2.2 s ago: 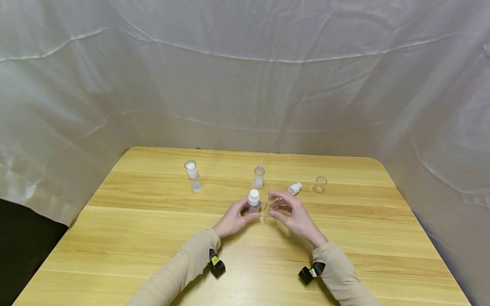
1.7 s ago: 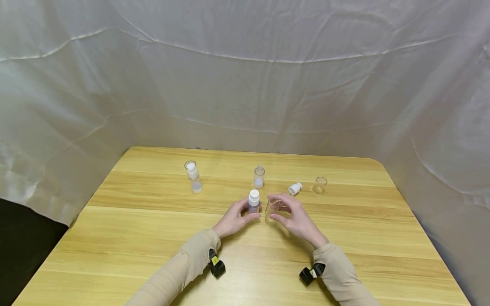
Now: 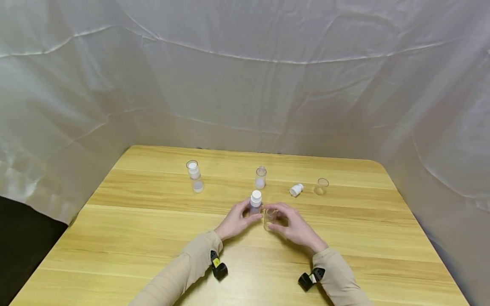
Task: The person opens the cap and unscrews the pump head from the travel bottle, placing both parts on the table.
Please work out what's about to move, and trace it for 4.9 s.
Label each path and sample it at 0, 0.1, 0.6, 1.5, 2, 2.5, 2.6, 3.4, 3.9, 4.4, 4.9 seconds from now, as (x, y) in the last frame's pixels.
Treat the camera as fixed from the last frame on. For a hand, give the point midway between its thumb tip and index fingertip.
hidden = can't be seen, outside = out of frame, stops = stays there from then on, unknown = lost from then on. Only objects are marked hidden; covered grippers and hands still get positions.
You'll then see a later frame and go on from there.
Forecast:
clear plastic cap: (272, 219) (271, 220) (272, 220) (273, 219) (274, 217) (275, 214) (275, 213) (279, 210) (297, 205) (317, 201) (322, 201)
right hand: (267, 217) (267, 217) (267, 218) (269, 220) (271, 218) (271, 214) (272, 214) (277, 210) (294, 204) (315, 199) (320, 195)

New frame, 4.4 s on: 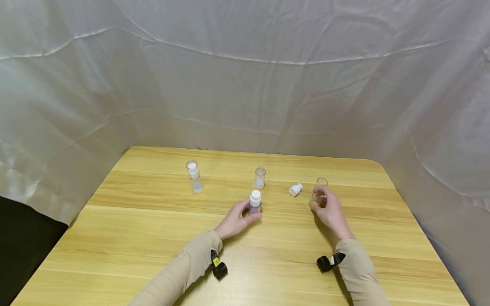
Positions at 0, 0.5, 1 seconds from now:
right hand: (314, 199) (319, 194) (281, 191)

